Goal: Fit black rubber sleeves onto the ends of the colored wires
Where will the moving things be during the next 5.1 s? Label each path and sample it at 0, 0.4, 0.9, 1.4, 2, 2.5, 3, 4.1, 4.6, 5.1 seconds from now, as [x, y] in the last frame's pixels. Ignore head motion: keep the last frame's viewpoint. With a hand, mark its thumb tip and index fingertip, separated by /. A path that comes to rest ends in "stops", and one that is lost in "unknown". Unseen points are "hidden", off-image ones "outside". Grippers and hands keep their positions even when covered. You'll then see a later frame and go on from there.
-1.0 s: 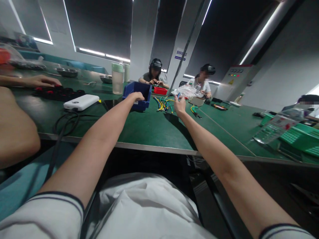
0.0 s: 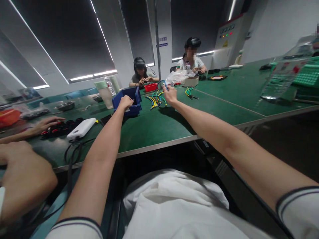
blue wire: [165, 84] [167, 85] [171, 84] [170, 84] [169, 85] [171, 85] [170, 82] [172, 79] [173, 76] [173, 73]
black rubber sleeve: hidden hidden hidden hidden [158, 98] [153, 100] stops
right hand: [164, 86]/[163, 91] [164, 86]/[164, 91] [168, 83]/[166, 89] [164, 86]/[164, 89] [160, 90]/[161, 91] [158, 93]/[160, 92] [159, 92]/[161, 92] [155, 94]/[158, 92] stops

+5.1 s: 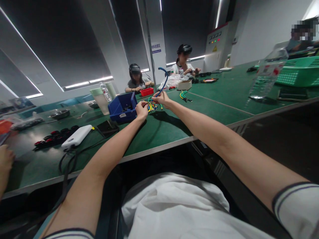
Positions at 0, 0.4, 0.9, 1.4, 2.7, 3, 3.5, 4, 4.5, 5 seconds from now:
blue wire: [166, 78] [166, 80] [165, 77] [167, 83] [174, 91] [174, 90] [174, 91] [173, 89] [171, 86] [172, 83]

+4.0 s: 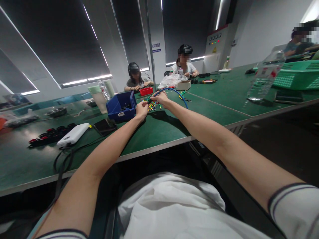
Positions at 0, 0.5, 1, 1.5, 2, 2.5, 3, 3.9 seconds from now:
blue wire: [172, 89] [171, 86] [171, 83] [171, 83] [167, 81] [166, 82] [166, 80] [153, 70]

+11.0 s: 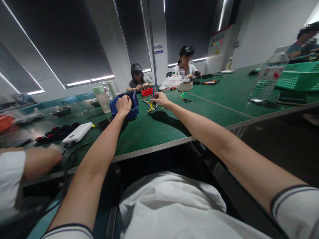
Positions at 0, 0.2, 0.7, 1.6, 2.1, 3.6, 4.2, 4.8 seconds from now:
blue wire: [154, 87] [154, 87] [155, 87] [157, 84] [176, 76] [183, 94] stops
black rubber sleeve: [154, 101] [153, 101] [154, 101] [156, 100] [178, 95] hidden hidden hidden
left hand: [130, 100]/[129, 99] [131, 101]/[130, 100] [131, 102]/[130, 100] [129, 105]/[133, 103] [130, 104]/[133, 102] [132, 104]/[132, 101] [127, 97]/[129, 93] [151, 107]/[148, 107]
right hand: [151, 101]/[154, 101] [151, 100]/[154, 101] [151, 101]/[154, 101] [154, 100]/[155, 99] [177, 96]/[177, 94] [185, 98]/[188, 97] [189, 90]/[194, 86] [187, 91]/[187, 89]

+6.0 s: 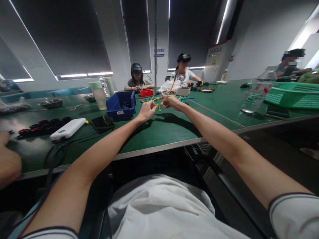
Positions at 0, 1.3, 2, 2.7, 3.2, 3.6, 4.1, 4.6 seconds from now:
yellow wire: [173, 84] [171, 100] [173, 104] [171, 104] stops
left hand: [157, 107]/[156, 107] [150, 115]/[155, 113] [153, 116]/[153, 116] [153, 117]/[154, 115] [153, 113]/[154, 112] [154, 112]/[156, 111] stops
right hand: [162, 96]/[160, 100] [177, 78]/[172, 89] [183, 79]/[179, 85] unknown

